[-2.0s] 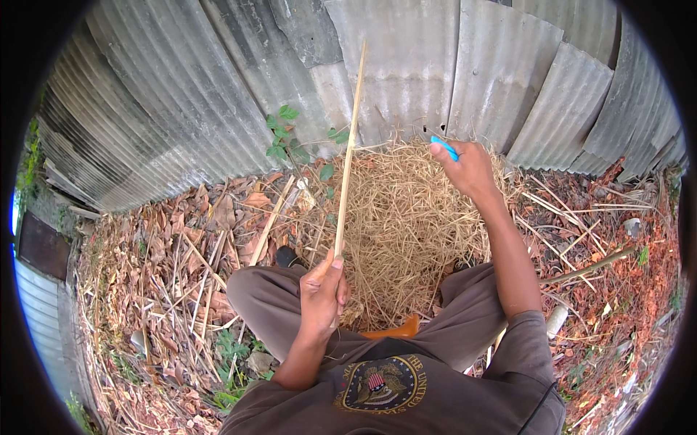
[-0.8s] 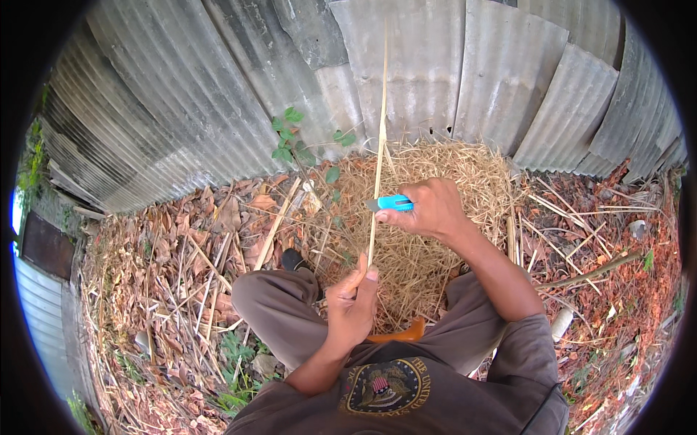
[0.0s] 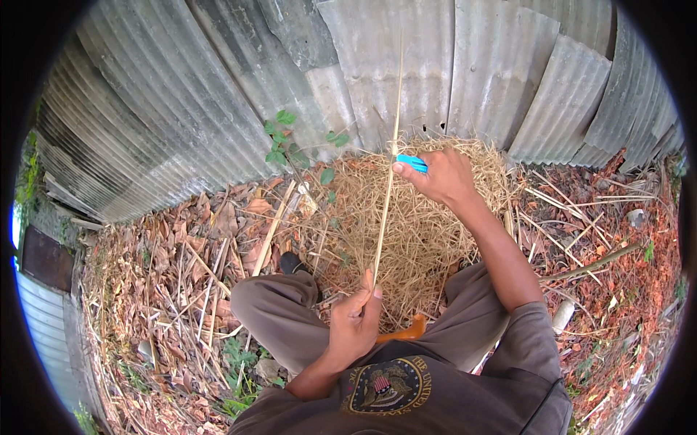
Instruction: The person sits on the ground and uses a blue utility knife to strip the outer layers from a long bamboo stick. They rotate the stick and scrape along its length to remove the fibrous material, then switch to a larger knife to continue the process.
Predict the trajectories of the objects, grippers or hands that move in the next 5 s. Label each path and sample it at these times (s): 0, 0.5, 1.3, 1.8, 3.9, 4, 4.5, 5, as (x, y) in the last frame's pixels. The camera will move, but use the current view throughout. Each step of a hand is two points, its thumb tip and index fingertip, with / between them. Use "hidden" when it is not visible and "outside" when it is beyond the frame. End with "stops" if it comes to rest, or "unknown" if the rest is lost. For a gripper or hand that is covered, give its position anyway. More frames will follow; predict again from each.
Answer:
long thin bamboo strip: (390, 183) (380, 179) (346, 175) (365, 173) (391, 190) (389, 185) (378, 188) (377, 186)
blue utility knife: (412, 163) (404, 178) (388, 226) (387, 211) (414, 171) (416, 167) (401, 199) (395, 206)
left hand: (377, 290)/(375, 270) (369, 292)/(368, 272) (350, 272)/(353, 253) (368, 277)/(372, 262) (374, 293)/(383, 275) (371, 287)/(381, 271) (357, 279)/(375, 265) (363, 293)/(374, 276)
right hand: (388, 179)/(424, 185) (385, 192)/(420, 193) (370, 246)/(405, 224) (369, 228)/(408, 216) (395, 181)/(429, 177) (394, 174)/(425, 186) (379, 223)/(411, 215) (380, 215)/(413, 207)

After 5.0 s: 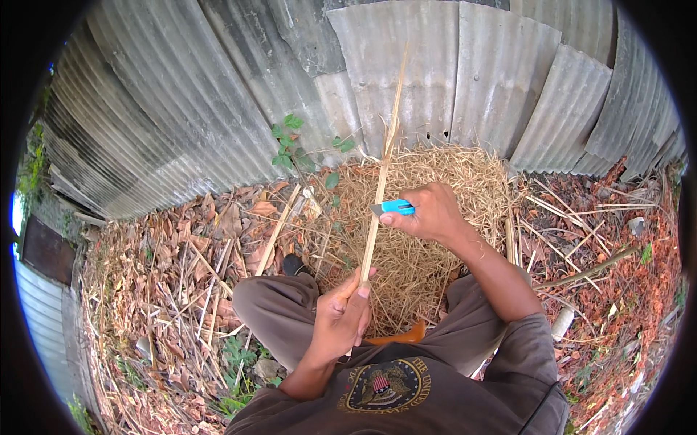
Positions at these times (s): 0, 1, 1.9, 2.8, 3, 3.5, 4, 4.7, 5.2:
long thin bamboo strip: (381, 187) (360, 206) (363, 207) (330, 211) (318, 202) (296, 193) hidden hidden hidden
blue utility knife: (397, 208) (491, 340) (448, 369) (446, 363) hidden hidden hidden hidden hidden
large machete-style knife: hidden (462, 358) (462, 358) (463, 351) (462, 352) (470, 354) (480, 358) (332, 253) (337, 250)
left hand: (365, 289)/(376, 273) (319, 277)/(341, 275) (299, 171)/(319, 194) (302, 160)/(302, 184) (295, 152)/(294, 173) (266, 140)/(277, 139) (282, 153)/(293, 172) (261, 163)/(285, 178) (264, 165)/(284, 179)
right hand: (383, 215)/(415, 209) (496, 328)/(498, 338) (460, 372)/(473, 375) (453, 362)/(463, 362) (455, 369)/(464, 370) (456, 381)/(456, 383) (481, 377)/(483, 378) (363, 280)/(364, 269) (359, 287)/(365, 274)

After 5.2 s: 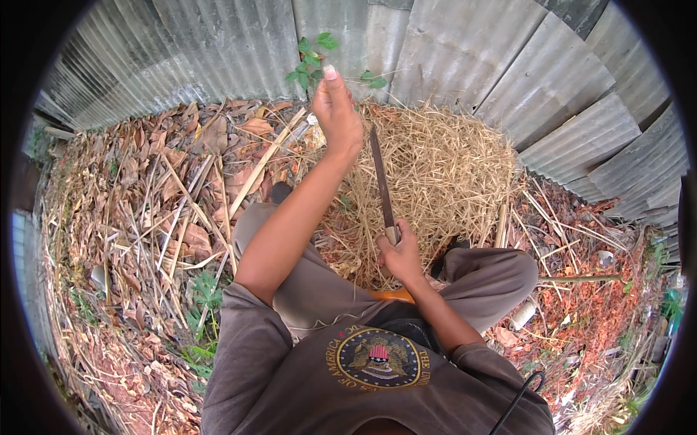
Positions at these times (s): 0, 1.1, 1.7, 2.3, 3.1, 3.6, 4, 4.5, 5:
large machete-style knife: (384, 194) (389, 197) (428, 136) (382, 191) (394, 235) (428, 152) (403, 203) (398, 188) (379, 164)
left hand: (329, 71)/(342, 95) (379, 64)/(387, 92) (339, 29)/(364, 65) (355, 41)/(368, 68) (376, 50)/(386, 79) (368, 52)/(365, 87) (375, 53)/(366, 87) (335, 54)/(339, 86) (321, 47)/(335, 72)
right hand: (378, 237)/(384, 224) (379, 228)/(384, 248) (402, 210)/(409, 224) (378, 239)/(389, 247) (394, 262)/(399, 267) (395, 227)/(404, 236) (394, 245)/(399, 249) (383, 236)/(388, 240) (367, 223)/(373, 230)

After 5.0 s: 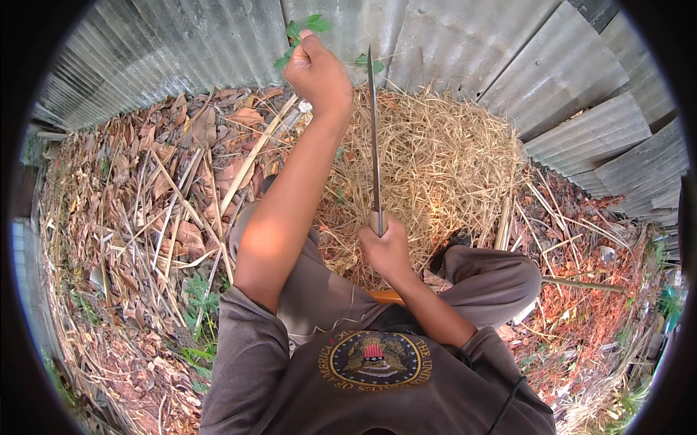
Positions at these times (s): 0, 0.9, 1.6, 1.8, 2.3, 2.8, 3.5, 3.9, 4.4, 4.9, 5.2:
long thin bamboo strip: hidden hidden (333, 123) (328, 124) (331, 123) (323, 123) (317, 132) (318, 133) (327, 127) (337, 133) (335, 128)
large machete-style knife: (376, 158) (366, 174) (345, 167) (343, 179) (338, 173) (326, 154) (290, 145) (295, 143) (338, 161) (330, 147) (350, 158)
left hand: (305, 30)/(323, 58) (329, 40)/(328, 65) (283, 51)/(286, 72) (274, 51)/(278, 68) (273, 50)/(277, 65) (263, 49)/(263, 65) (248, 62)/(242, 90) (254, 64)/(246, 95) (268, 54)/(269, 86) (272, 70)/(289, 84) (274, 65)/(288, 80)
right hand: (362, 226)/(369, 234) (356, 225)/(362, 229) (334, 216)/(342, 222) (324, 214)/(329, 221) (321, 218)/(329, 228) (320, 208)/(326, 214) (298, 211)/(304, 215) (301, 203)/(309, 208) (327, 207)/(333, 212) (318, 206)/(323, 214) (324, 208)/(331, 217)

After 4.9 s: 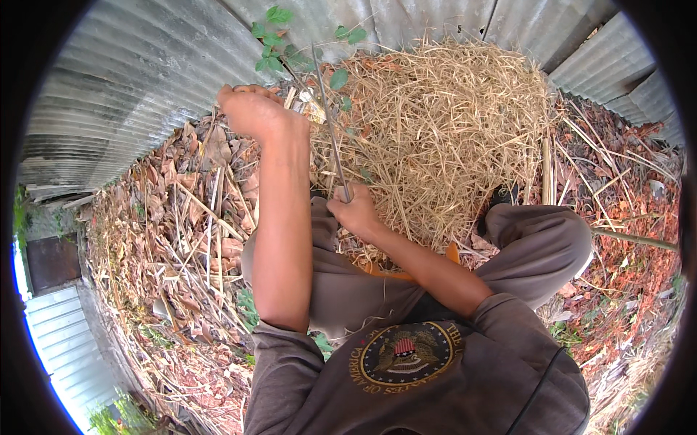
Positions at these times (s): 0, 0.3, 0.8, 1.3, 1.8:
long thin bamboo strip: (318, 129) (314, 125) (322, 110) (319, 116) (302, 145)
large machete-style knife: (332, 136) (356, 141) (342, 127) (343, 126) (333, 180)
left hand: (226, 94)/(245, 101) (226, 87)/(243, 98) (243, 64)/(255, 83) (243, 61)/(252, 94) (193, 131)/(234, 143)
right hand: (337, 200)/(344, 207) (344, 201)/(353, 208) (343, 193)/(349, 196) (354, 194)/(361, 191) (347, 220)/(358, 220)

